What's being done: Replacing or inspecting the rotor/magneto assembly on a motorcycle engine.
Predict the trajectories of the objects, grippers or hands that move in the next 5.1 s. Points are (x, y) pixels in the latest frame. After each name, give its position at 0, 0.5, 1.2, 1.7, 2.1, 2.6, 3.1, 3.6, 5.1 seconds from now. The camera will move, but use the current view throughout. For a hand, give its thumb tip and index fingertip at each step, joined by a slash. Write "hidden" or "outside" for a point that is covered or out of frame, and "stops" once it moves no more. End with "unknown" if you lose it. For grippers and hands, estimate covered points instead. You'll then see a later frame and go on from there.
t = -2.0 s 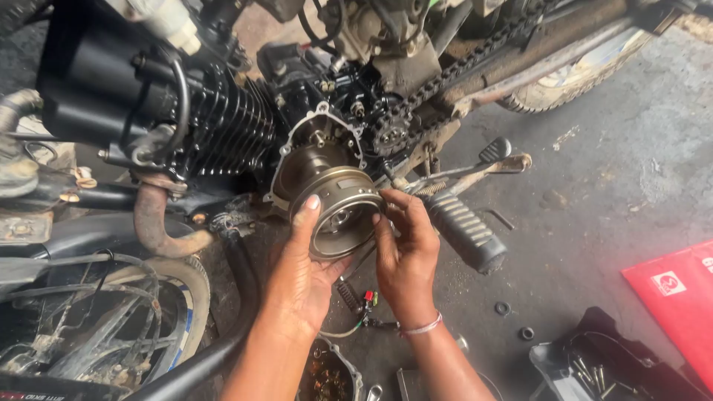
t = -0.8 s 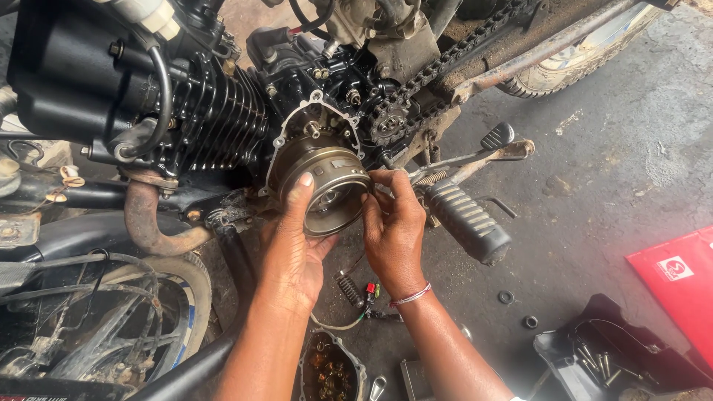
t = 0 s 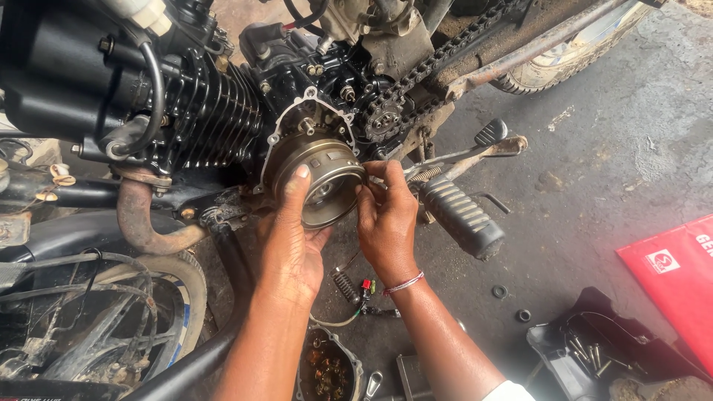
round metal magneto rotor: (324, 185) (324, 181) (323, 179) (326, 174) (327, 174) (322, 171) (326, 169) (328, 167) (322, 173)
left hand: (299, 176)/(304, 175) (298, 172)/(301, 173) (299, 170)/(300, 168) (296, 170)/(302, 165) (298, 164)/(315, 164) (286, 169)/(319, 165) (303, 157)/(306, 157) (291, 157)/(314, 157) (281, 163)/(324, 158)
right hand: (360, 185)/(365, 170) (359, 184)/(364, 169) (360, 183)/(365, 162) (361, 176)/(363, 151) (359, 174)/(364, 153) (359, 170)/(355, 145) (357, 171)/(362, 152) (358, 167)/(360, 145) (353, 168)/(351, 146)

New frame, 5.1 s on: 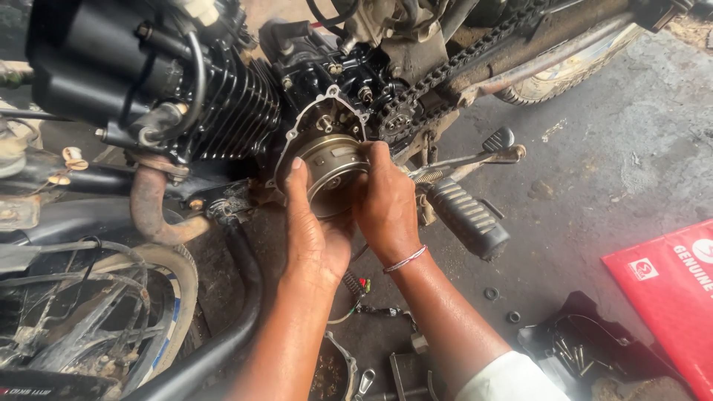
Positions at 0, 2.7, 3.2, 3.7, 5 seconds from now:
round metal magneto rotor: (331, 175) hidden hidden (424, 337) outside
left hand: (291, 162)/(332, 159) (361, 292)/(365, 275) (392, 363)/(374, 371) (392, 370)/(392, 378) (301, 333)/(307, 325)

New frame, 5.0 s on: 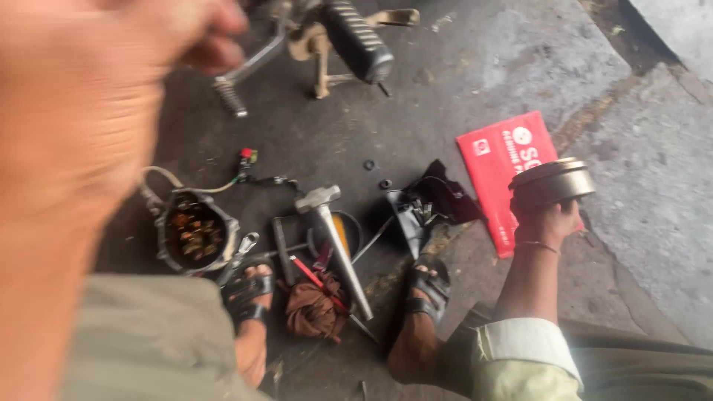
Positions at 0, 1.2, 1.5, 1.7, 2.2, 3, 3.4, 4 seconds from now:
round metal magneto rotor: (551, 185) (512, 174) stops
small crumpled silver tube: hidden hidden hidden hidden hidden (413, 188) (402, 187) (379, 192)
left hand: outside/(210, 6) (254, 69)/(260, 67) (260, 13)/(268, 50) outside/(239, 44) (152, 14)/(160, 53) (415, 183)/(385, 183) (405, 182)/(390, 176) (392, 187)/(379, 189)
right hand: (569, 185)/(547, 168) (539, 186)/(562, 196) (331, 202)/(328, 195) (324, 236)/(331, 242) (333, 249)/(324, 231) (435, 172)/(424, 183) (418, 185)/(412, 155) (413, 206)/(416, 188)

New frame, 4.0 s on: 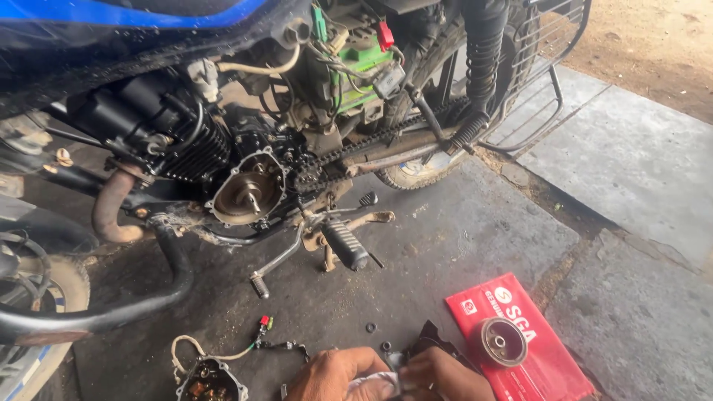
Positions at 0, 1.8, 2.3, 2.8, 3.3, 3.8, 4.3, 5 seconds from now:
small crumpled silver tube: (379, 384) (359, 360) (374, 373) (375, 379) (384, 384) (378, 369) (555, 359) hidden
left hand: (386, 384)/(378, 383) (371, 352)/(367, 359) (382, 374)/(374, 369) (383, 378)/(372, 376) (390, 382)/(369, 377) (381, 375)/(369, 376) (373, 349)/(379, 335) (319, 308)/(321, 298)

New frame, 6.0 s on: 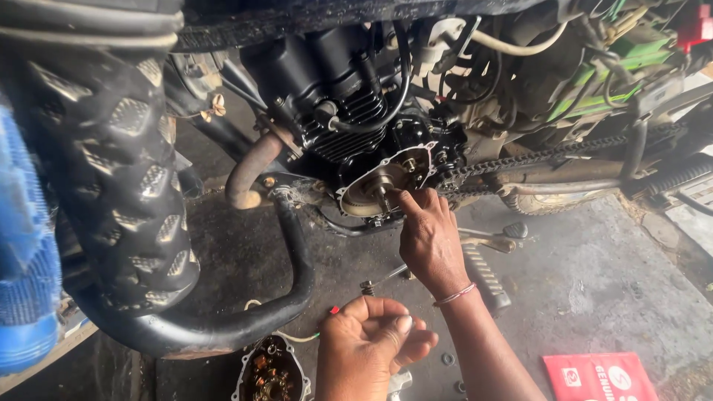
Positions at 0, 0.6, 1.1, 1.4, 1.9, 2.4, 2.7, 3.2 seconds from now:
left hand: (406, 314)/(404, 313) (399, 298)/(398, 304) (393, 286)/(385, 278) (395, 282)/(391, 283) (400, 272)/(379, 244) (325, 270)/(311, 274) stops
right hand: (413, 222)/(389, 192) (418, 226)/(391, 194) (408, 298)/(417, 266) (409, 304)/(429, 263) (414, 221)/(442, 199) (410, 214)/(437, 194) (408, 216)/(444, 200) (412, 237)/(420, 212)

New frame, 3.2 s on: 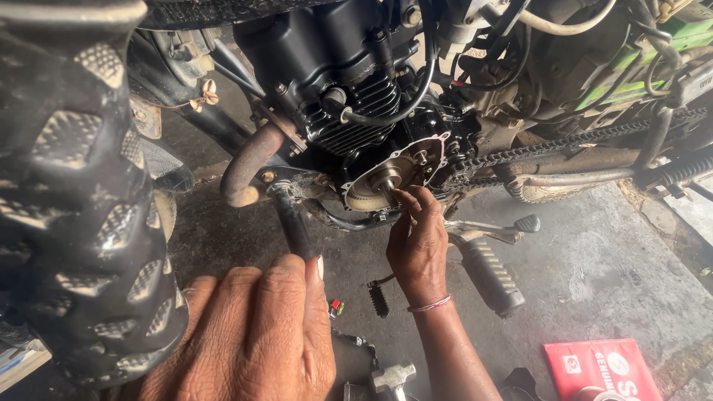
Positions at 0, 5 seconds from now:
left hand: (310, 258)/(295, 262) (293, 265)/(289, 261)
right hand: (406, 215)/(415, 188) (436, 302)/(476, 285)

